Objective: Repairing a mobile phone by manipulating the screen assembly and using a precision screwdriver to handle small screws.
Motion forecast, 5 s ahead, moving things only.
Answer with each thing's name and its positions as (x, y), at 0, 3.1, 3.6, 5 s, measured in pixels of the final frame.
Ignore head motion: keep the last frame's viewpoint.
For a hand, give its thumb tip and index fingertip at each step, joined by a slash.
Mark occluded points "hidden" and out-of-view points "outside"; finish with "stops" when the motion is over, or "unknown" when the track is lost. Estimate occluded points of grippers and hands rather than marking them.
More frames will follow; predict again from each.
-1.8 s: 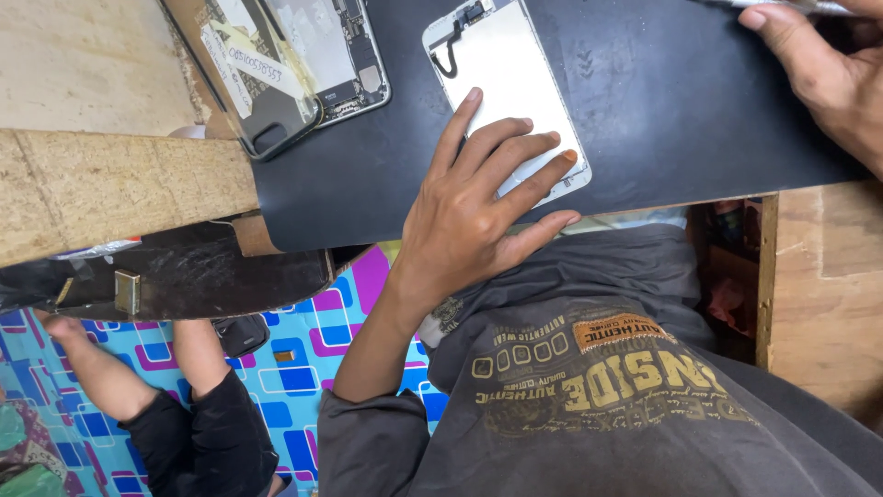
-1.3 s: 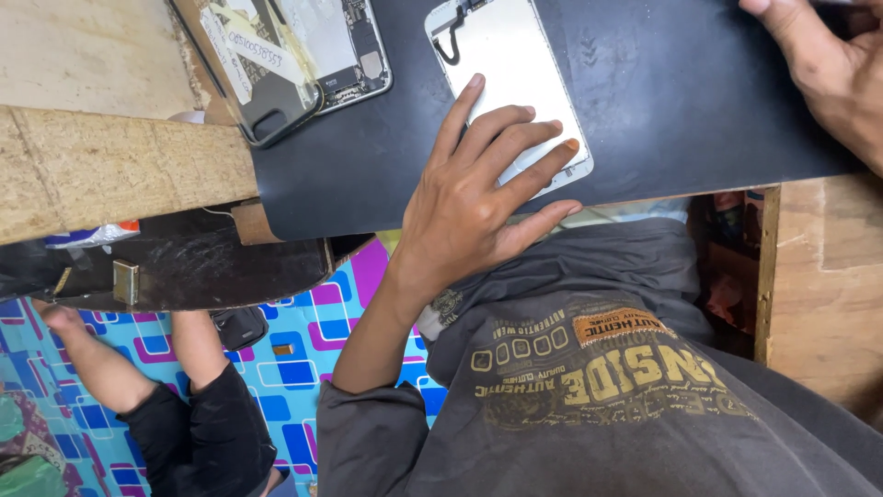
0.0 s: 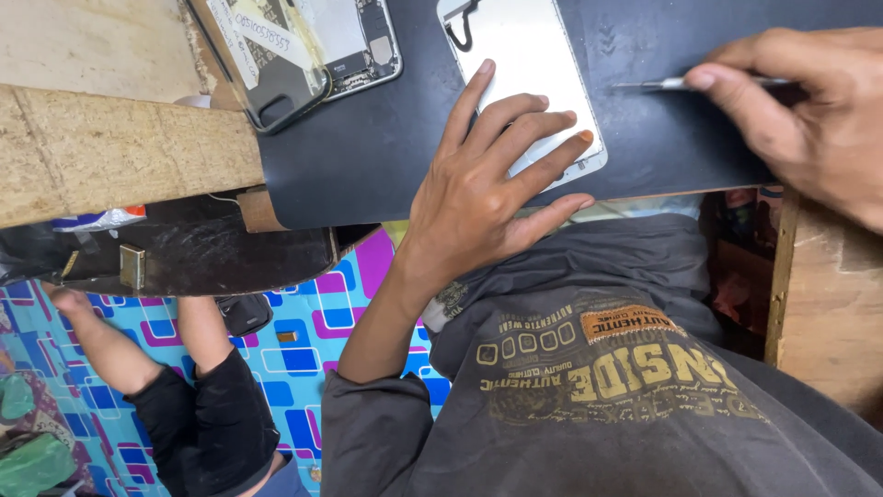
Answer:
silver precision screwdriver: (704, 84) outside (712, 0) (729, 29)
right hand: (694, 69)/(694, 71) outside outside (710, 15)/(710, 13)

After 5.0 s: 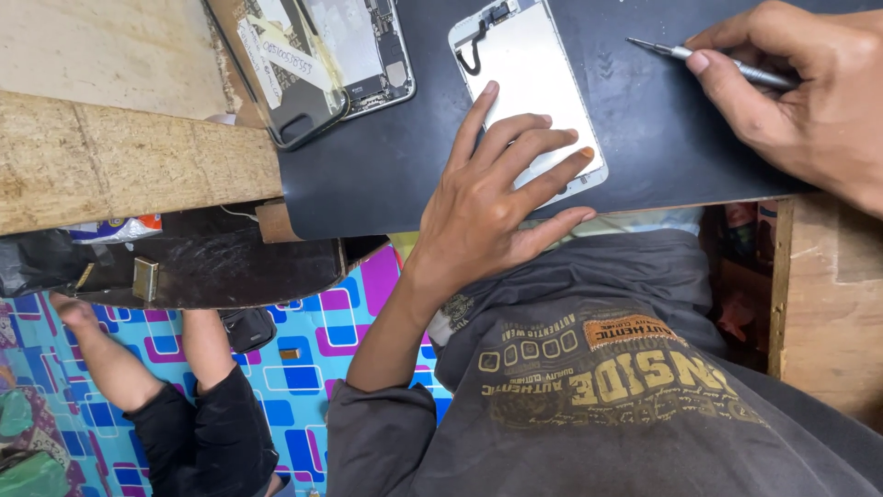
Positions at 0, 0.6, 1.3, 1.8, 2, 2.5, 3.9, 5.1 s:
silver precision screwdriver: (715, 62) (711, 63) (712, 65) (712, 66) (712, 66) (713, 67) (719, 69) (692, 102)
right hand: (697, 50)/(696, 48) (695, 46)/(698, 49) (697, 47)/(694, 58) (700, 49)/(698, 55) (702, 49)/(695, 54) (703, 51)/(709, 64) (687, 74)/(701, 68) (667, 122)/(668, 96)

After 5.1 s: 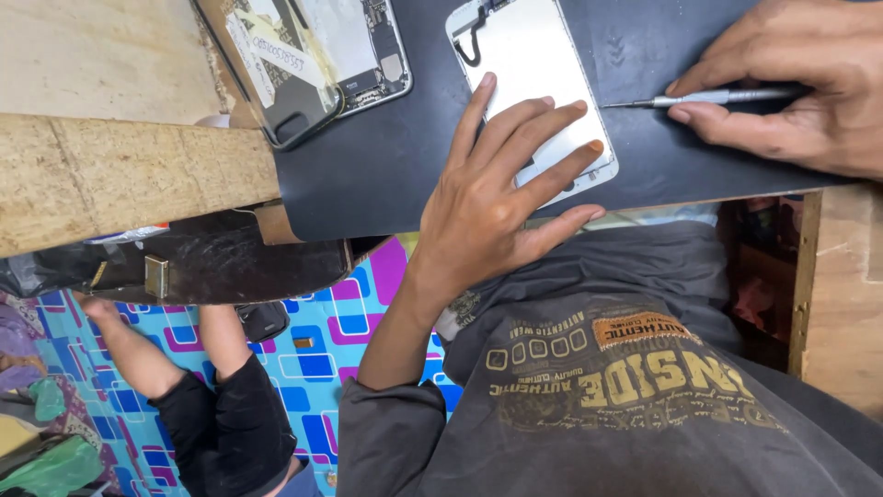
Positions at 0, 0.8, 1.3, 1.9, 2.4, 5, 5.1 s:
silver precision screwdriver: (701, 98) (698, 100) (690, 106) (686, 106) (708, 96) (687, 69) (685, 71)
right hand: (673, 119)/(675, 91) (672, 117)/(672, 90) (658, 125)/(657, 92) (657, 127)/(659, 95) (682, 115)/(681, 87) (664, 115)/(674, 35) (655, 98)/(677, 52)

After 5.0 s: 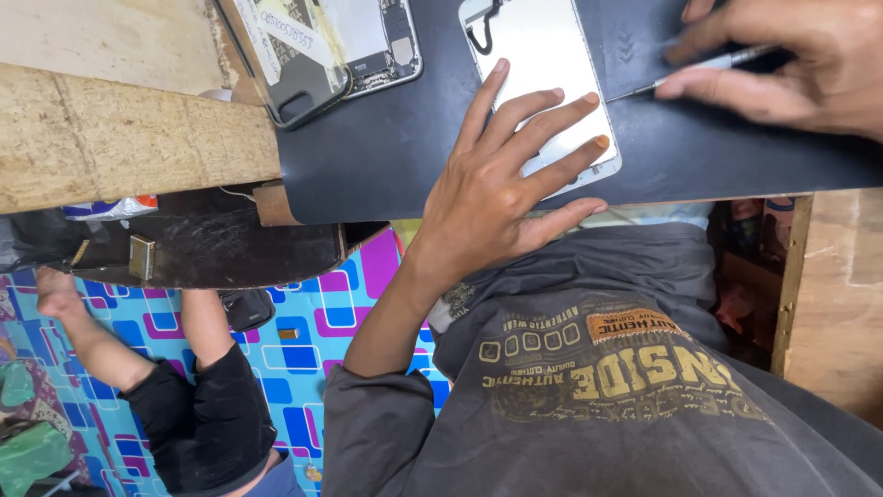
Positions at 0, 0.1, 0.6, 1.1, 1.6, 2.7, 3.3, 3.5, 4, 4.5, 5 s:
silver precision screwdriver: (695, 72) (694, 74) (696, 74) outside outside (729, 14) stops
right hand: (671, 116)/(685, 37) (663, 99)/(688, 54) (661, 97)/(690, 67) outside outside (700, 13)/(704, 9) (699, 13)/(708, 1) (698, 21)/(707, 5) (705, 5)/(707, 5) (705, 4)/outside (707, 2)/outside

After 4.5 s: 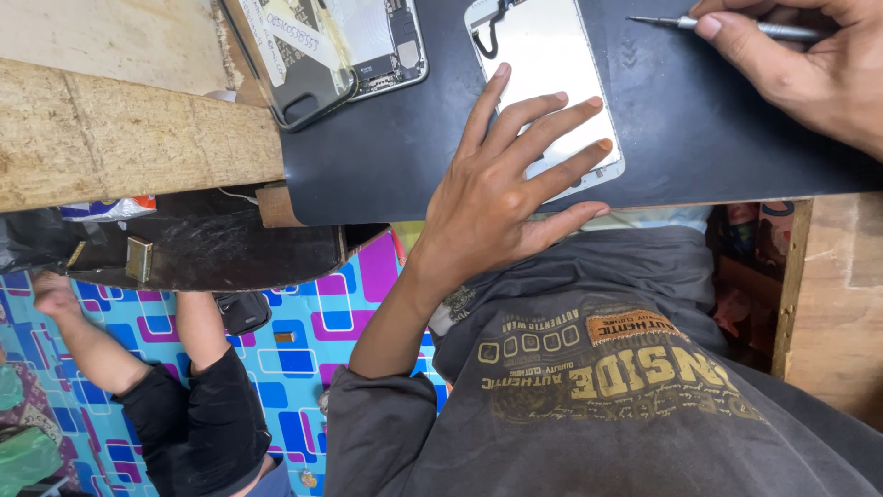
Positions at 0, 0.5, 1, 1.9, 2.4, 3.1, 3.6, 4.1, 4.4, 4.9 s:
silver precision screwdriver: (724, 26) (725, 26) (709, 35) (670, 40) (672, 35) (653, 52) stops
white phone screen assembly: (544, 90) (545, 89) (544, 88) (552, 71) stops
left hand: (615, 203)/(607, 147) (616, 202)/(610, 147) (614, 204)/(601, 122) (635, 178)/(587, 52) (637, 167)/(590, 51) (629, 154)/(588, 52) stops
right hand: (704, 13)/(710, 6) (706, 11)/(710, 7) (691, 38)/(697, 23) (665, 52)/(667, 27) (670, 45)/(670, 23) (654, 58)/(654, 38) (652, 59)/(649, 40) (654, 63)/(651, 36) (652, 67)/(645, 40) (653, 66)/(645, 41)

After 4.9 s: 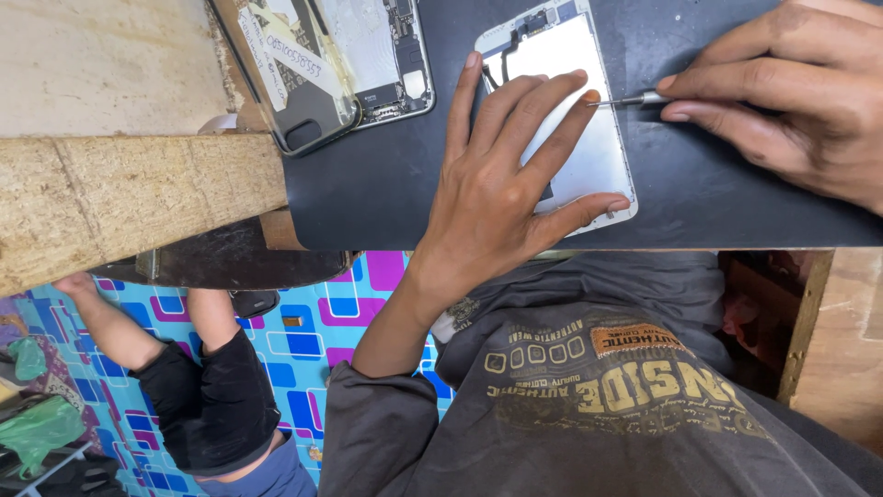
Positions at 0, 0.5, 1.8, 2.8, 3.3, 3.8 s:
silver precision screwdriver: (661, 97) (695, 71) (681, 67) (690, 56) (684, 60) (682, 52)
right hand: (666, 111)/(659, 85) (698, 84)/(697, 61) (694, 77)/(682, 56) (668, 80)/(705, 44) (661, 79)/(690, 62) (707, 70)/(686, 53)

